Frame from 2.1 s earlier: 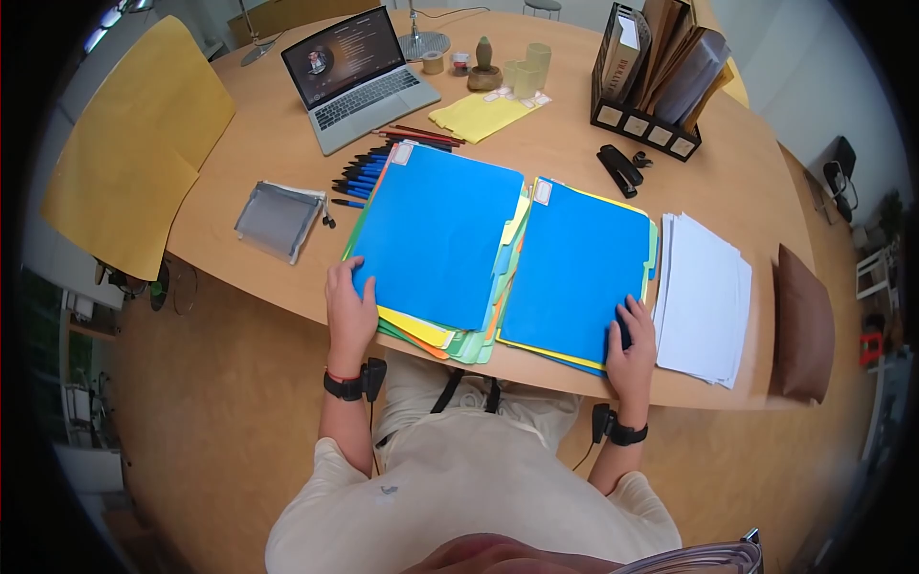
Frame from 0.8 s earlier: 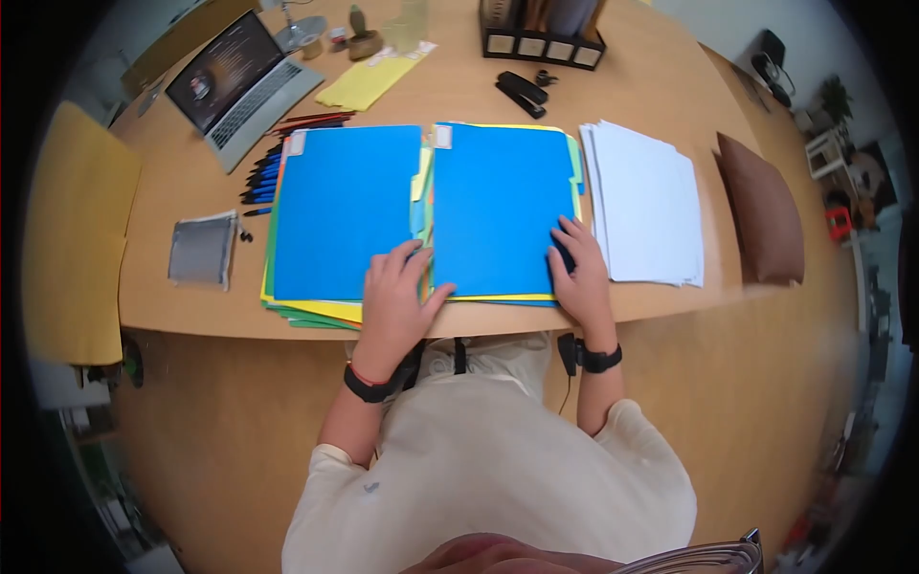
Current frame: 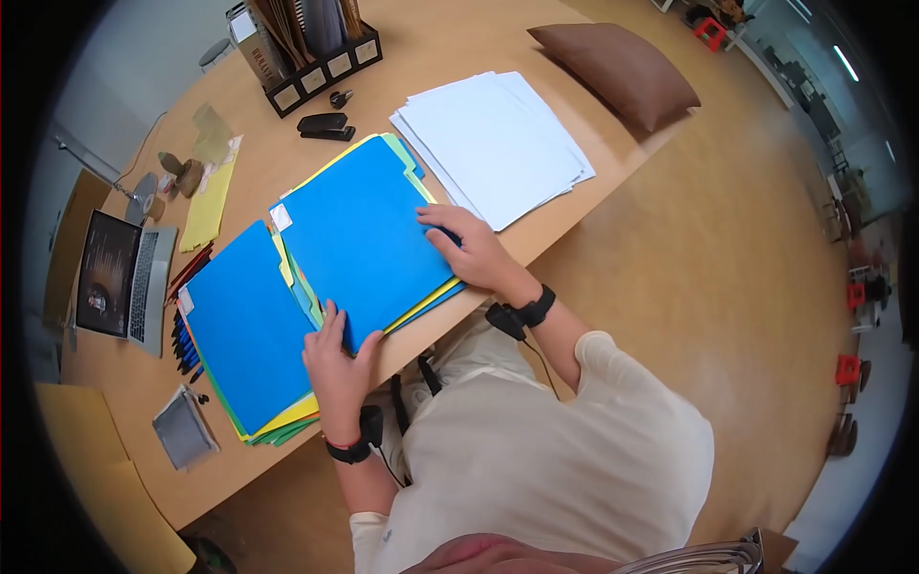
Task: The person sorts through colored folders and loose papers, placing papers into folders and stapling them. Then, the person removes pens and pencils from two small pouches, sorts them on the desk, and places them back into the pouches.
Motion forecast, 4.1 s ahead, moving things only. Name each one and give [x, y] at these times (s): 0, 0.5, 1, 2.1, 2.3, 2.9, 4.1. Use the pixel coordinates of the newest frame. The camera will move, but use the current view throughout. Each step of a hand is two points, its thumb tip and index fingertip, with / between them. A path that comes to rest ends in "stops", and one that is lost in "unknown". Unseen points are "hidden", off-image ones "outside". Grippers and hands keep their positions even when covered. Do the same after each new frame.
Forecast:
blue file folder: [362, 237] [362, 233] [346, 253] [314, 267] stops
left hand: [377, 336]/[341, 315] [355, 331]/[346, 318] [323, 337]/[329, 342] [327, 336]/[328, 336] unknown
right hand: [431, 235]/[423, 219] [453, 208]/[431, 201] [429, 238]/[425, 226] [473, 215]/[487, 185] unknown

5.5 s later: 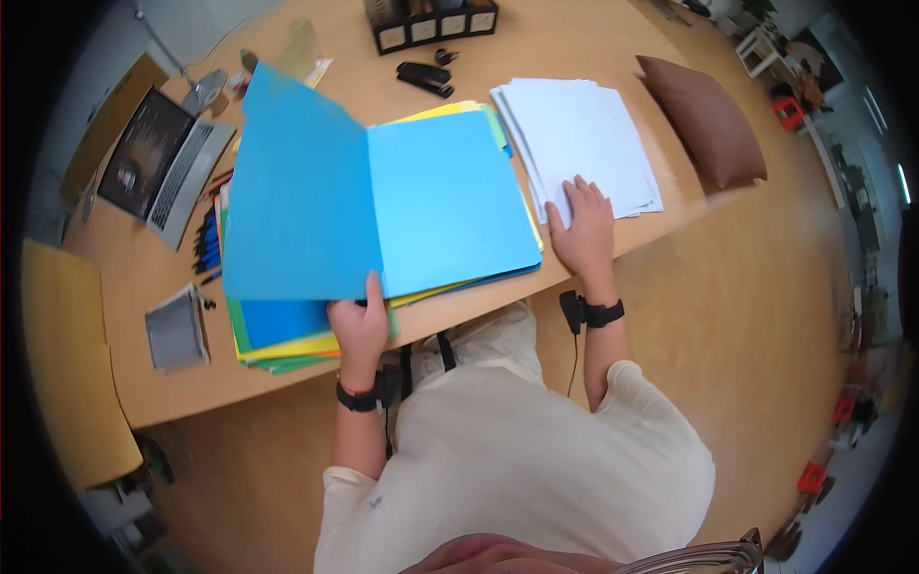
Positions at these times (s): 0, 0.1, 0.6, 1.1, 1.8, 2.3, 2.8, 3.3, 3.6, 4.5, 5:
blue file folder: [378, 205] [375, 208] [380, 213] [388, 214] [388, 207] [383, 205] [408, 200] [368, 207] [380, 209] [356, 208] [358, 203]
white paper sheets: [579, 146] [579, 146] [579, 146] [579, 146] [579, 146] [579, 146] [579, 146] [579, 146] [550, 149] [451, 198] [446, 205]
left hand: [372, 276]/[371, 276] [369, 274]/[369, 275] [360, 269]/[360, 266] [335, 276]/[336, 270] [375, 278]/[373, 278] [402, 291]/[386, 287] [393, 278]/[381, 279] [382, 280]/[375, 274] [386, 278]/[383, 280] [401, 283]/[391, 286] [398, 278]/[394, 290]
right hand: [551, 207]/[569, 184] [551, 206]/[568, 184] [542, 209]/[556, 183] [517, 224]/[526, 197] [519, 225]/[527, 200] [518, 227]/[524, 201] [521, 226]/[525, 204] [549, 216]/[556, 193] [567, 206]/[563, 191] [404, 297]/[412, 258] [472, 274]/[475, 243]

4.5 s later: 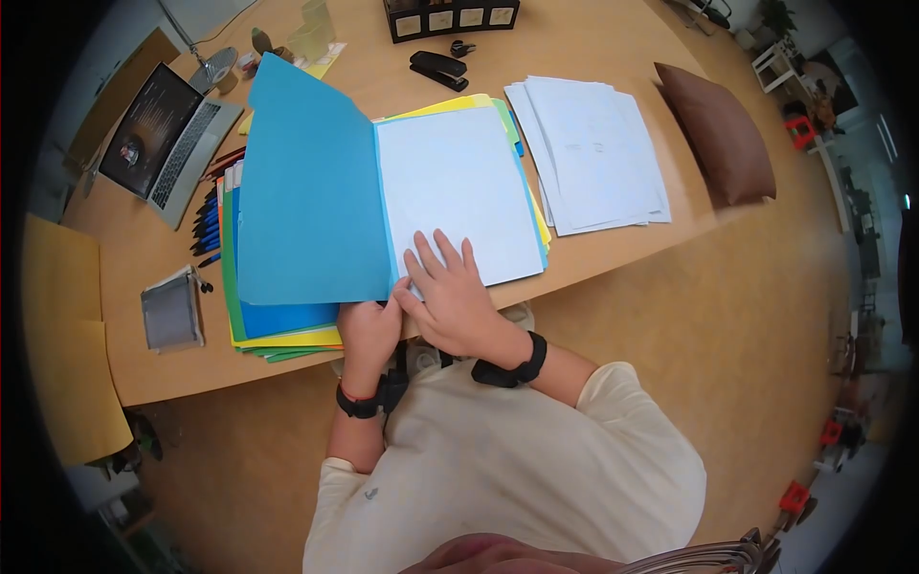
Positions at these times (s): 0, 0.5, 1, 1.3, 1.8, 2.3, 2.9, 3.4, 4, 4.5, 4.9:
blue file folder: [359, 201] [361, 196] [352, 191] [341, 193] [342, 195] [352, 189] [377, 183] [404, 165] [377, 184] [354, 192] [353, 190]
white paper sheets: [457, 195] [451, 202] [449, 206] [444, 202] [443, 206] [446, 203] [448, 216] [458, 229] [446, 213] [446, 205] [447, 200]
black stapler: [439, 69] [439, 69] [439, 69] [439, 69] [421, 54] [412, 63] [405, 82] [399, 75] [417, 83] [432, 72] [435, 73]
left hand: [400, 280]/[389, 281] [398, 275]/[393, 287] [382, 272]/[395, 293] stops
right hand: [403, 296]/[413, 256] [472, 276]/[478, 245] [484, 224]/[485, 202] [444, 65]/[460, 60] [427, 66]/[431, 64] [406, 57]/[408, 54] [389, 56]/[390, 72] [394, 51]/[402, 72] [402, 78]/[407, 86] [432, 73]/[437, 62] [460, 79]/[470, 80]

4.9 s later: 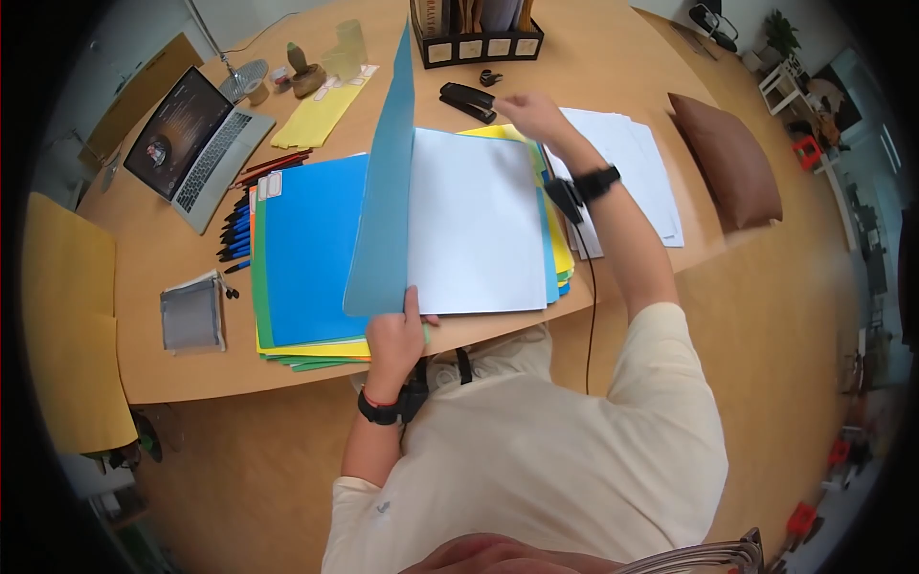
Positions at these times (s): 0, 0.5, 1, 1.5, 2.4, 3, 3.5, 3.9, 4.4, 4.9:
blue file folder: [391, 208] [422, 215] [486, 229] [438, 222] [410, 222] [461, 257] [436, 232] [333, 253] stops
white paper sheets: [477, 222] [480, 225] [494, 309] [482, 314] [473, 311] [486, 305] [460, 306] hidden hidden hidden
left hand: [414, 292]/[422, 307] [420, 287]/[407, 275] [424, 293]/[407, 276] [417, 292]/[403, 291] [417, 291]/[402, 289] [418, 289]/[401, 286] [373, 285]/[367, 278] [260, 316]/[260, 309] [268, 319]/[254, 310] [272, 330]/[259, 324]
right hand: [493, 108]/[500, 109] [532, 257]/[531, 235] [546, 239]/[536, 220] [381, 111]/[386, 105] [358, 102]/[362, 96] [397, 188]/[387, 168] [500, 253]/[496, 220] [486, 274]/[475, 248] [406, 291]/[401, 260] [396, 285]/[387, 251]

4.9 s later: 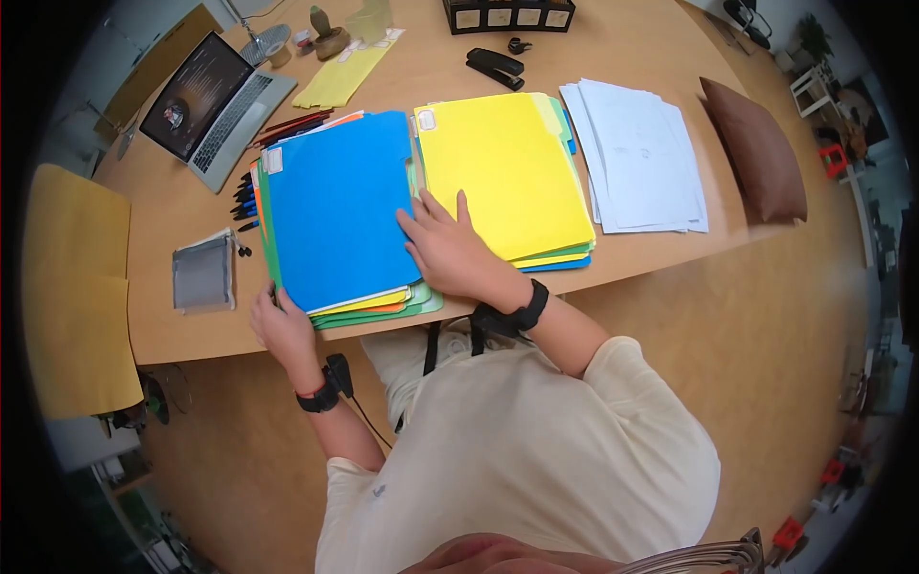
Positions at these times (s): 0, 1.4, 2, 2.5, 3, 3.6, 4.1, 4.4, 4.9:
yellow file folder: [504, 177] [489, 182] [427, 194] [400, 194] [407, 194] [400, 185] [407, 184] stops
white paper sheets with markings: [639, 156] [639, 156] [626, 146] [481, 170] [488, 177] [489, 183] [477, 183] [480, 186] [483, 193]
black stapler: [495, 67] [495, 67] [495, 67] [495, 67] [495, 67] [495, 67] [483, 58] [468, 58] [435, 65]
left hand: [282, 288]/[270, 282] [453, 255]/[450, 246] [428, 256]/[431, 255] [428, 260]/[430, 256] [449, 256]/[439, 248] [437, 251]/[432, 249] [429, 254]/[429, 251] [428, 256]/[430, 265] [429, 258]/[430, 261]
right hand: [411, 247]/[404, 211] [622, 208]/[634, 187] [645, 194]/[646, 183] [470, 256]/[475, 220] [457, 287]/[465, 225] [480, 73]/[493, 64] [477, 61]/[496, 49] [452, 44]/[467, 44] [427, 38]/[435, 48]

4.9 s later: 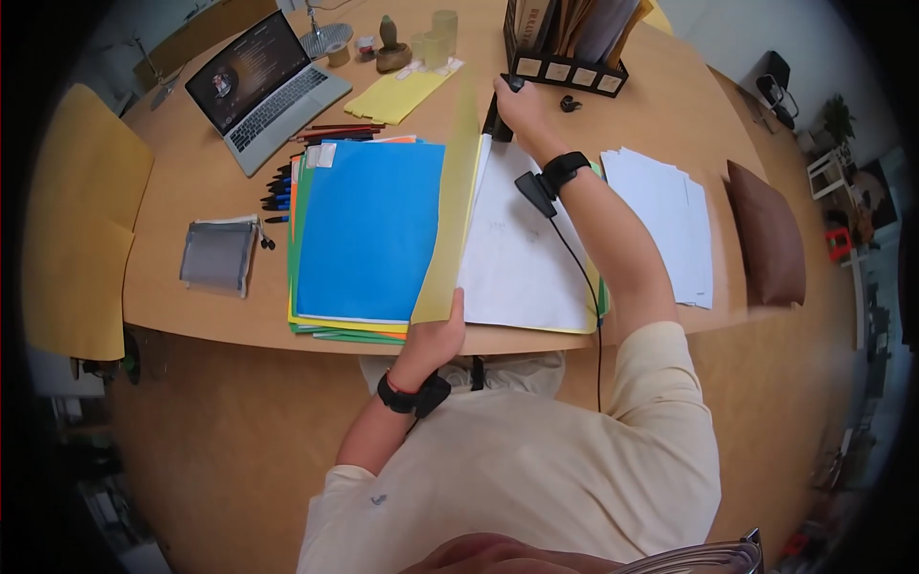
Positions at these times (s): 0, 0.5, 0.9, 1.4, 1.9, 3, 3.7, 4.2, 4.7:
yellow file folder: [454, 218] [455, 225] [468, 225] [488, 191] [437, 217] [492, 213] [501, 212] [514, 236] [483, 231]
white paper sheets with markings: [523, 244] [525, 256] [525, 245] [529, 244] [506, 219] hidden hidden hidden hidden
black stapler: [501, 110] [502, 123] [507, 125] [542, 121] stops
left hand: [458, 294]/[457, 297] [460, 295]/[459, 298] [459, 298]/[457, 288] [457, 296]/[456, 281] [452, 287]/[456, 302] [481, 307]/[468, 262] [481, 309]/[467, 263] [485, 313]/[472, 271] [443, 292]/[438, 265]
right hand: [495, 80]/[498, 90] [492, 85]/[497, 107] [494, 99]/[495, 109] [536, 115]/[542, 111] [516, 72]/[522, 75] [441, 69]/[446, 72] [426, 76]/[439, 80] [440, 191]/[448, 168] [464, 175]/[466, 134]

